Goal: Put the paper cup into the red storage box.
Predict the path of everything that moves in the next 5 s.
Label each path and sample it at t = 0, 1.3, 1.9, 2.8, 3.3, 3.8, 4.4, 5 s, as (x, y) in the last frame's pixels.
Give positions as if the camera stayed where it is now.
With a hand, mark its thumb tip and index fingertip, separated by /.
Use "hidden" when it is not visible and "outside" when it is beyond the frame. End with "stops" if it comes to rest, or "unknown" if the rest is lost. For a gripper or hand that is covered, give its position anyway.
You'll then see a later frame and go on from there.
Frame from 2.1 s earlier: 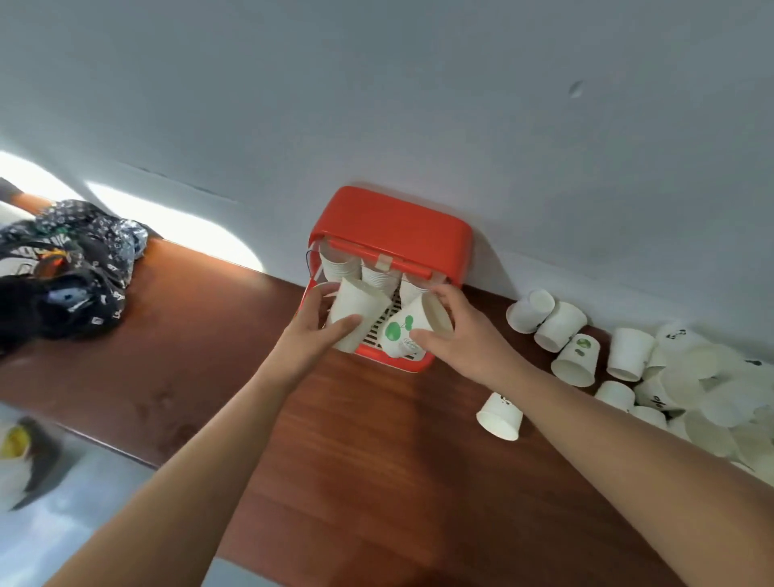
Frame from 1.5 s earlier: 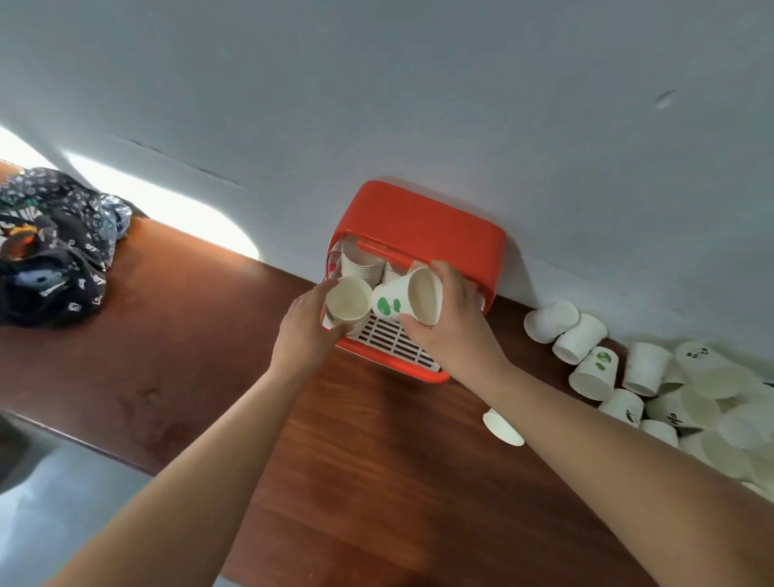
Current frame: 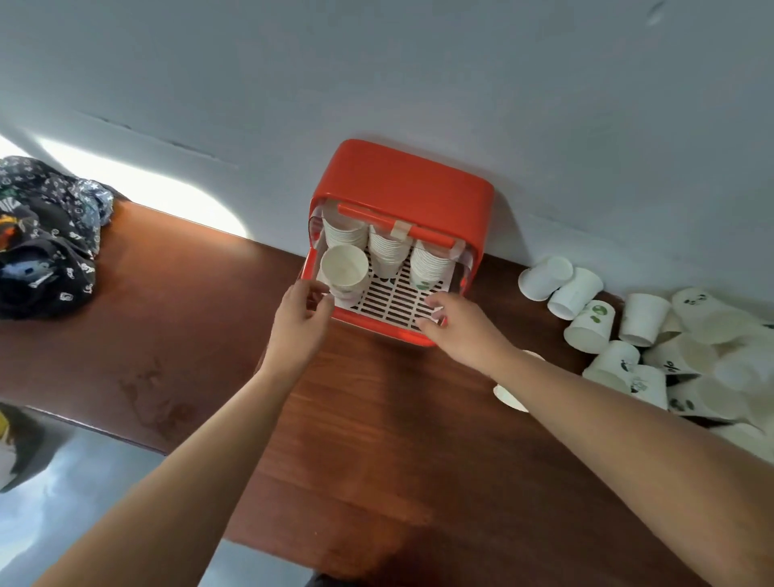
paper cup with panda print: (514, 390) (492, 351) (437, 328) (345, 279) hidden hidden hidden hidden
paper cup with black print: (612, 366) (569, 381) (492, 331) (400, 273) (352, 258) (352, 274) stops
paper cup with green print: (590, 327) (590, 327) (590, 327) (590, 327) (590, 327) (590, 327) (590, 327) (566, 344)
left hand: (330, 293)/(330, 288) (498, 357)/(470, 341) (424, 321)/(418, 301) (357, 299)/(348, 246) (321, 252)/(327, 246) (330, 278)/(334, 252) (425, 369)/(425, 380) (579, 319)/(530, 327)
right hand: (417, 319)/(425, 299) (594, 389)/(565, 355) (492, 344)/(498, 289) (391, 287)/(412, 239) (348, 280)/(367, 227) (352, 294)/(366, 251) (506, 358)/(510, 335) (569, 368)/(575, 341)

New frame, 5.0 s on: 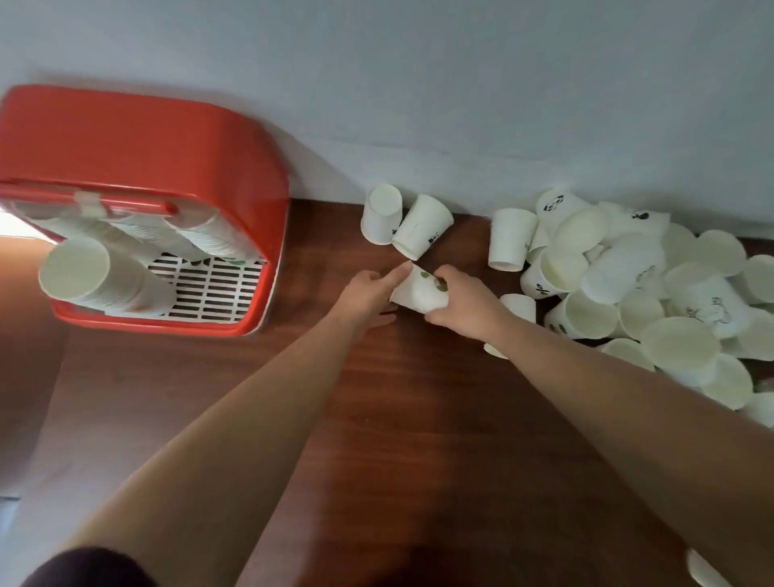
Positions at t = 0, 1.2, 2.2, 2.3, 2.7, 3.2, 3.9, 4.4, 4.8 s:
paper cup with green print: (420, 290) (306, 298) (91, 273) (77, 270) hidden hidden hidden hidden hidden
white paper cup: (422, 226) (413, 261) (74, 269) (55, 255) (6, 258) (66, 268) (64, 262) stops
paper cup with smiley print: (512, 238) (512, 238) (512, 238) (512, 238) (512, 238) (512, 238) (512, 238) (512, 238) (512, 221)
left hand: (414, 260)/(385, 278) (295, 305)/(277, 269) (99, 303)/(68, 226) (79, 308)/(50, 230) outside (20, 266)/(37, 239) (60, 332)/(71, 339) (366, 262)/(351, 239) (403, 226)/(376, 190)
right hand: (427, 317)/(434, 282) (401, 254)/(419, 240) (37, 295)/(79, 231) (25, 288)/(59, 218) outside/(3, 219) (32, 297)/(74, 230) (133, 308)/(174, 285) (481, 262)/(507, 245) (482, 245)/(510, 227)

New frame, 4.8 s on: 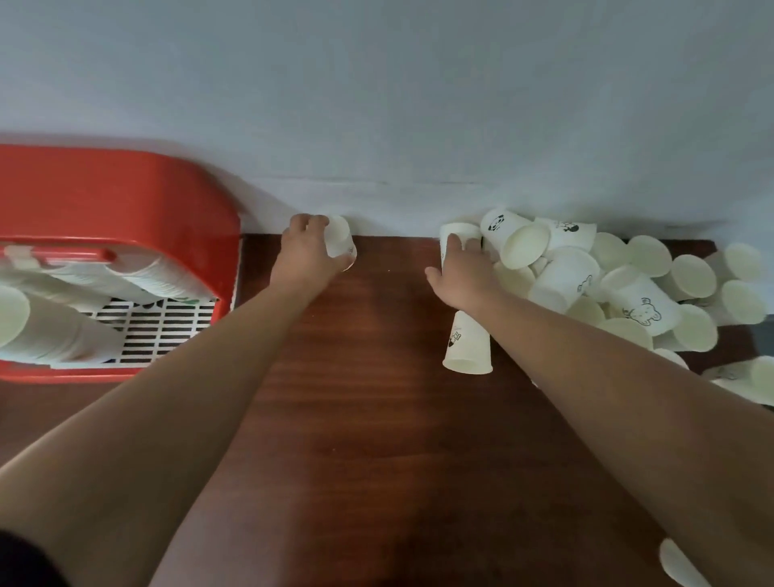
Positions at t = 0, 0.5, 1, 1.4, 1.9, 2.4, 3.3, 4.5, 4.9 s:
paper cup with cartoon print: (339, 241) (334, 268) (257, 294) (5, 338) outside outside (79, 346) (90, 351) hidden
paper cup with smiley print: (460, 241) (431, 249) (330, 246) (122, 271) (77, 322) (13, 318) (95, 307) (117, 322) (117, 322)
left hand: (353, 253)/(325, 221) (332, 278)/(311, 249) (243, 339)/(221, 261) outside outside outside (27, 363)/outside (28, 368)/outside (111, 433)/(95, 409)
right hand: (432, 265)/(457, 246) (423, 272)/(452, 234) (314, 286)/(343, 207) (76, 318)/(91, 202) outside/(38, 261) outside (46, 341)/(83, 283) (127, 357)/(153, 311) (264, 390)/(301, 337)

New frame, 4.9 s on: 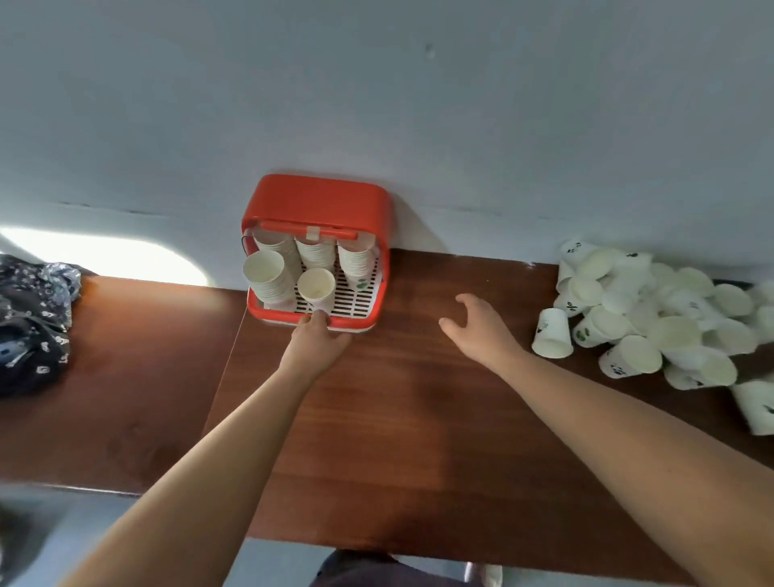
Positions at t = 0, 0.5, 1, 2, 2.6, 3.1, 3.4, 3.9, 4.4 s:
paper cup with green print: (601, 326) (601, 326) (601, 326) (598, 335) (474, 331) (303, 294) (307, 274) (317, 279) (328, 298)
paper cup with black print: (630, 357) (630, 357) (630, 357) (639, 364) (591, 333) (421, 294) (381, 275) (362, 271) (346, 268)
left hand: (349, 335)/(330, 326) (601, 360)/(578, 343) (627, 345)/(602, 317) (618, 352)/(602, 320) (504, 351)/(472, 314) (326, 310)/(286, 283) (321, 288)/(290, 260) (326, 287)/(299, 263) (325, 314)/(305, 282)
right hand: (443, 318)/(458, 295) (737, 391)/(749, 365) (666, 383)/(684, 371) (646, 376)/(653, 360) (601, 359)/(611, 327) (418, 316)/(433, 282) (373, 292)/(390, 262) (357, 285)/(374, 260) (339, 282)/(358, 258)

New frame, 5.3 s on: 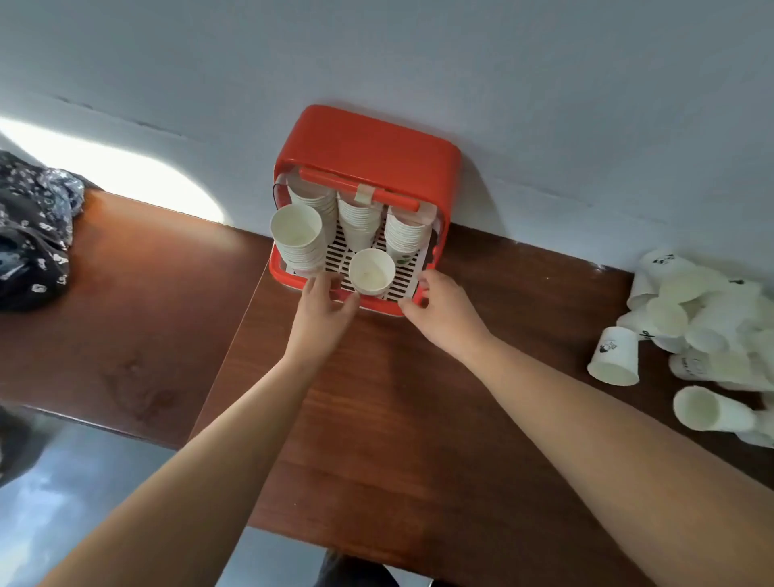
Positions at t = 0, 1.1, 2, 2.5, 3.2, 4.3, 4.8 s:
paper cup with panda print: (614, 356) (624, 363) (438, 295) (380, 251) (376, 271) hidden hidden
white paper cup with faint print: (714, 410) (706, 405) (544, 302) (451, 265) (403, 247) (380, 272) (380, 272)
left hand: (356, 295)/(344, 281) (632, 381)/(598, 350) (448, 302)/(397, 273) (399, 267)/(368, 221) (358, 275)/(348, 237) (411, 344)/(400, 327) (741, 492)/(711, 458)
right hand: (401, 298)/(414, 284) (715, 440)/(709, 393) (559, 322)/(574, 274) (451, 286)/(470, 237) (395, 270)/(417, 216) (521, 345)/(533, 313) outside

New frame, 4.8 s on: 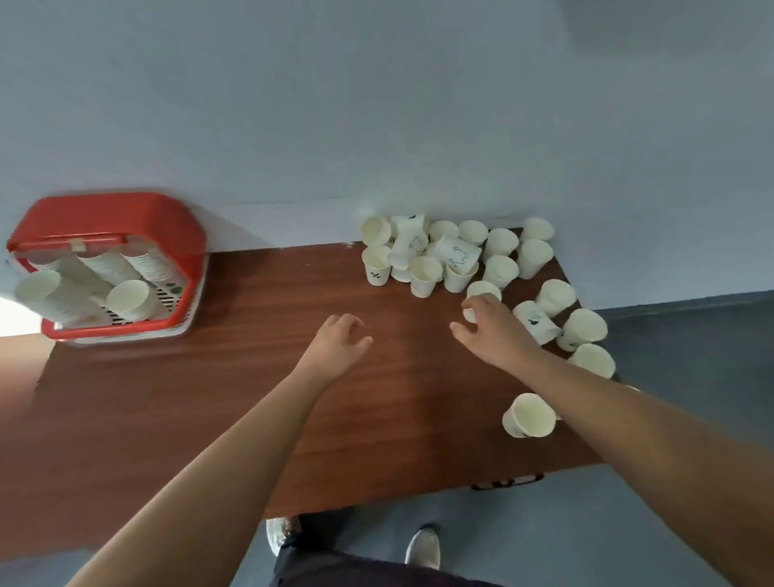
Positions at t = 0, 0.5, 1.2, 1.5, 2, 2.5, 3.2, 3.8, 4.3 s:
white paper cup: (528, 416) (528, 416) (524, 403) (500, 372) (330, 276) (63, 264) (103, 286) (87, 288) hidden
paper cup with line drawing: (578, 375) (578, 375) (570, 397) (560, 369) (429, 253) (162, 214) (110, 250) (79, 266) (93, 291)
left hand: (371, 338)/(362, 327) (558, 429)/(530, 373) (531, 426)/(523, 378) (511, 391)/(497, 350) (347, 293)/(314, 251) (102, 279)/(49, 244) (127, 301)/(103, 270) (81, 293)/(91, 290) (106, 305)/(113, 292)
right hand: (452, 323)/(464, 305) (587, 397)/(594, 372) (565, 420)/(568, 374) (554, 386)/(563, 345) (425, 272)/(434, 219) (172, 234)/(177, 182) (135, 270)/(138, 228) (113, 293)/(102, 250) (128, 319)/(120, 276)

